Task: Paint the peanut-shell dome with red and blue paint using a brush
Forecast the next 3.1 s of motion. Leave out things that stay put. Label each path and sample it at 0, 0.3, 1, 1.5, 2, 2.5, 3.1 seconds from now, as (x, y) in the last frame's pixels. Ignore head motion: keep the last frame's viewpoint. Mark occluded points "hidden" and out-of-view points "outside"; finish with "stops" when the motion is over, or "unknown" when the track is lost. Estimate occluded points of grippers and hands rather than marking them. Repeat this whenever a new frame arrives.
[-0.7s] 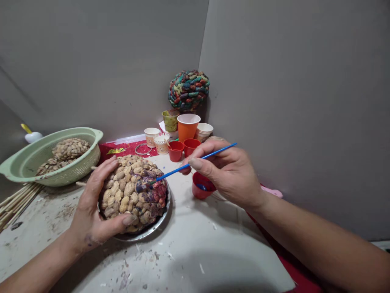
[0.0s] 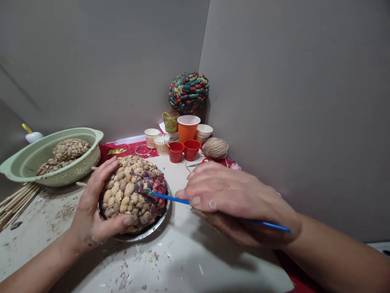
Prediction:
blue paintbrush: (216, 211) (221, 218) (235, 237) (233, 230) (239, 186) (210, 162) (240, 176)

